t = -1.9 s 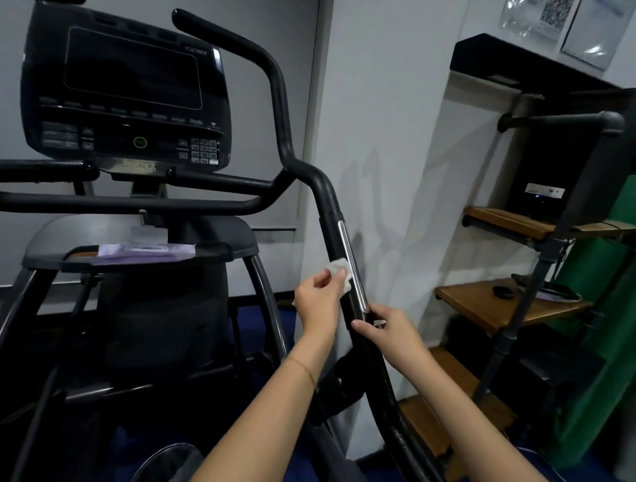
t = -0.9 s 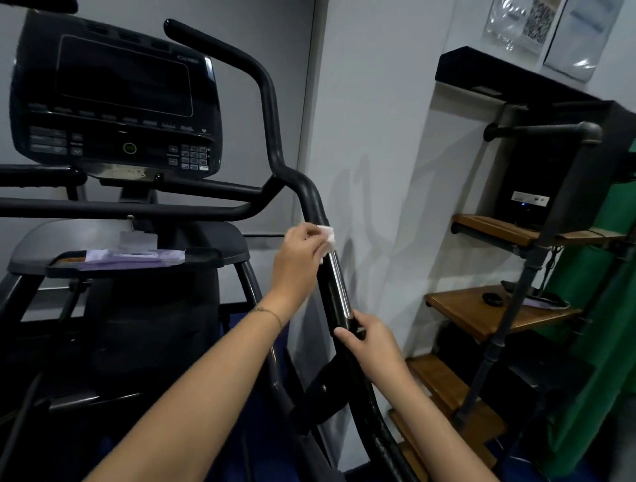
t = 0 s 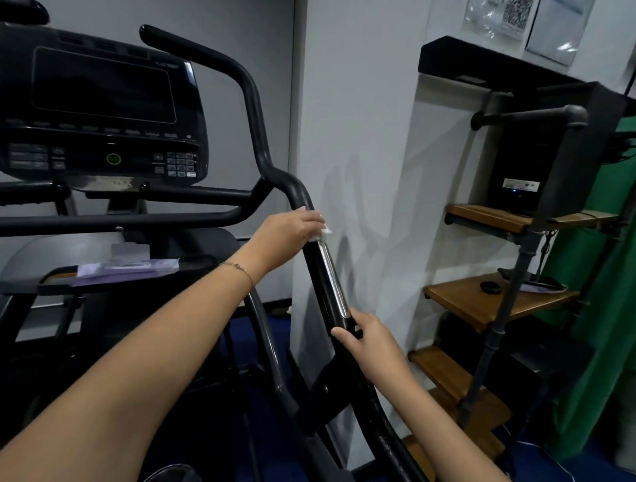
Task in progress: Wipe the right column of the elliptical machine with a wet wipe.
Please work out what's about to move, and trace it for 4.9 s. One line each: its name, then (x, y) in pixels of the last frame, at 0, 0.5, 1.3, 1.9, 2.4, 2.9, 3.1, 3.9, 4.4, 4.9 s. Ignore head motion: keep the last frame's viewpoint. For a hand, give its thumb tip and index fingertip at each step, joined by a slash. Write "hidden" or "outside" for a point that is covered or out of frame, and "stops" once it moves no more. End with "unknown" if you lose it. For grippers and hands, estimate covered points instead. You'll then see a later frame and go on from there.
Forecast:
white wet wipe: (320, 233) (323, 240) (353, 303) (360, 258) (339, 272) (342, 277) (332, 241) (337, 304) (331, 311) (325, 240)
left hand: (315, 229)/(321, 227) (309, 247)/(323, 242) (351, 288)/(349, 290) (310, 200)/(297, 187) (312, 215)/(306, 215) (309, 214)/(305, 214) (309, 214)/(305, 215) (312, 216)/(300, 213) (310, 215)/(300, 212) (309, 212)/(302, 208)
right hand: (332, 323)/(337, 313) (332, 322)/(337, 313) (345, 314)/(353, 302) (365, 250)/(357, 256) (342, 284)/(334, 264) (342, 278)/(326, 276) (333, 241)/(318, 238) (341, 327)/(333, 295) (348, 337)/(330, 308) (330, 252)/(322, 236)

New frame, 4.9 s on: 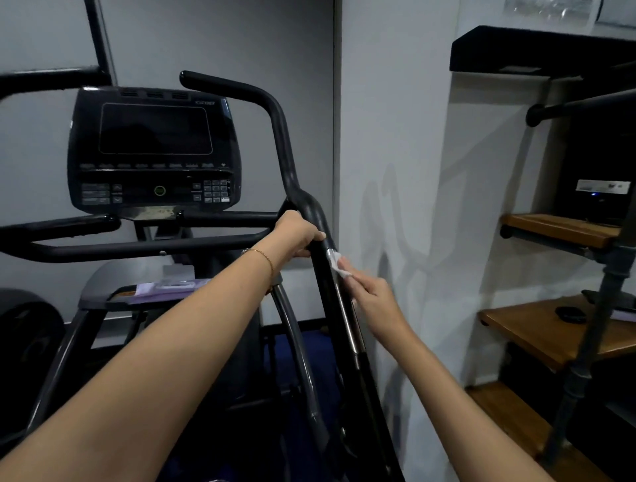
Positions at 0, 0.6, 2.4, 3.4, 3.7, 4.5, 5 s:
white wet wipe: (338, 264) (355, 295) (326, 261) (332, 305) (339, 323) (344, 334) (336, 297)
left hand: (324, 234)/(316, 230) (327, 235)/(320, 235) (325, 234)/(319, 232) (334, 262)/(318, 263) (332, 260)/(316, 248) (333, 260)/(314, 249) (329, 246)/(315, 254)
right hand: (342, 278)/(336, 260) (356, 306)/(342, 294) (336, 274)/(331, 257) (341, 326)/(329, 289) (346, 340)/(334, 304) (366, 378)/(344, 362) (344, 327)/(328, 313)

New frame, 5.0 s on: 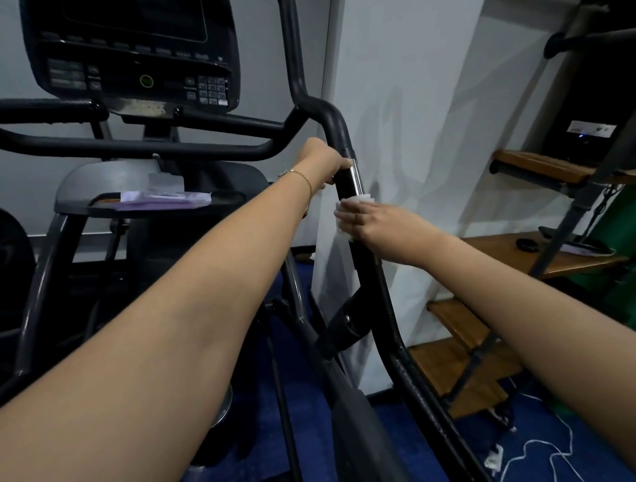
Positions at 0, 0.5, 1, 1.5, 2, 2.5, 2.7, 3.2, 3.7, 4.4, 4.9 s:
white wet wipe: (354, 206) (393, 258) (334, 286) (355, 282) (394, 303) (376, 279) (379, 302) (371, 269) (380, 315) (384, 273) (397, 309)
left hand: (349, 156)/(335, 163) (331, 223)/(329, 217) (326, 284)/(329, 287) (366, 299)/(367, 288) (389, 296)/(398, 289) (368, 224)/(344, 220) (364, 229)/(345, 220) (365, 227)/(346, 218) (375, 238)/(346, 222) (370, 239)/(346, 228) (368, 241)/(346, 230)
right hand: (360, 232)/(344, 221) (403, 248)/(387, 239) (395, 283)/(387, 271) (406, 321)/(394, 284) (407, 299)/(400, 292) (381, 295)/(376, 290) (382, 317)/(376, 313) (372, 277)/(361, 272) (389, 336)/(377, 328) (393, 278)/(382, 273) (394, 313)/(390, 307)

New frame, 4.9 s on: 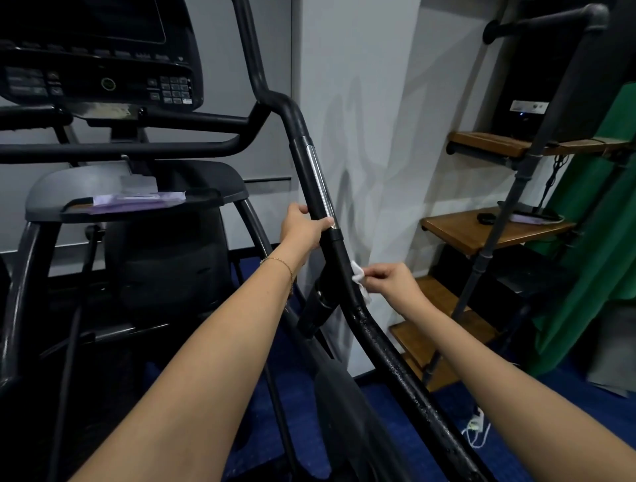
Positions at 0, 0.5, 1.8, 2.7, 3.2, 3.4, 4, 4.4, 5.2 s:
white wet wipe: (359, 277) (342, 275) (354, 306) (370, 319) (371, 325) (374, 330) (374, 327) (378, 333) (377, 340)
left hand: (330, 220)/(309, 211) (329, 218)/(309, 210) (331, 221)/(327, 193) (331, 245)/(337, 206) (310, 295)/(332, 273) (316, 292)/(333, 272) (342, 278)/(353, 261) (322, 264)/(338, 260) (332, 261)/(339, 236)
right hand: (357, 281)/(353, 277) (329, 294)/(343, 286) (366, 312)/(353, 310) (383, 323)/(368, 320) (385, 327)/(367, 324) (384, 338)/(370, 330) (388, 329)/(372, 327) (389, 335)/(371, 329) (386, 341)/(370, 339)

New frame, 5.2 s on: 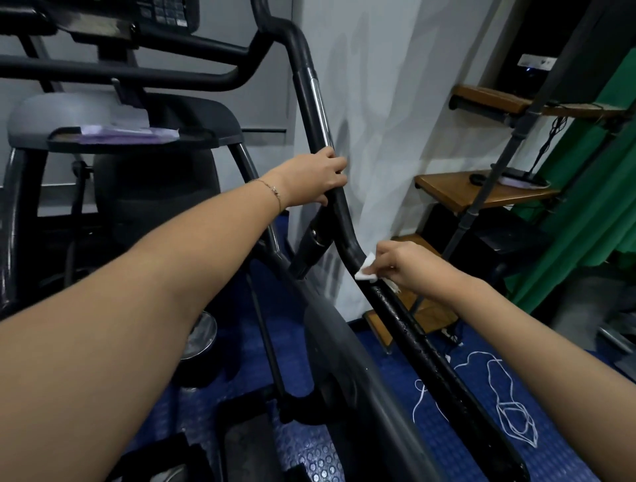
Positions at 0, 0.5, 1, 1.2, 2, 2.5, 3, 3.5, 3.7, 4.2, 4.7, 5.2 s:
white wet wipe: (367, 269) (367, 268) (384, 239) (348, 199) (360, 250) (333, 219) (336, 213) (388, 271) (383, 283) (394, 296) (426, 300) (412, 319)
left hand: (330, 198)/(338, 175) (319, 193)/(332, 185) (325, 163)/(337, 170) (308, 168)/(322, 171) (316, 173)/(325, 170) (322, 165)/(333, 167) (314, 172)/(328, 170) (333, 239)/(348, 238) (353, 266)/(361, 251) (358, 267)/(364, 249) (375, 282)/(384, 267) (373, 282)/(380, 267)
right hand: (375, 270)/(360, 269) (374, 269)/(359, 265) (392, 239)/(382, 230) (357, 205)/(350, 194) (371, 260)/(360, 251) (343, 222)/(336, 221) (343, 221)/(338, 223) (395, 268)/(385, 260) (390, 283)/(380, 278) (402, 299)/(393, 295) (426, 295)/(416, 289) (419, 322)/(412, 320)

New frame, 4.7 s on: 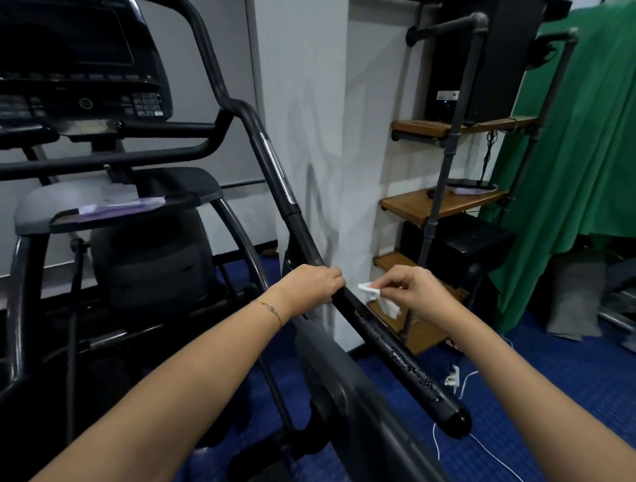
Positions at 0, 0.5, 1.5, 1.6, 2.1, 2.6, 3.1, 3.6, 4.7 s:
white wet wipe: (379, 296) (371, 315) (377, 324) (374, 323) (379, 324) (400, 341) (405, 350) (403, 346) (416, 362)
left hand: (339, 291)/(345, 278) (337, 291)/(342, 278) (332, 296)/(338, 282) (332, 295)/(341, 280) (322, 294)/(349, 277) (331, 302)/(346, 281) (324, 305)/(347, 279) (327, 301)/(348, 279) (332, 300)/(350, 289)
right hand: (378, 293)/(369, 289) (378, 316)/(371, 316) (385, 325)/(377, 325) (384, 322)/(376, 321) (390, 324)/(382, 325) (407, 338)/(398, 337) (415, 353)/(406, 352) (413, 349)/(405, 349) (423, 364)/(416, 367)

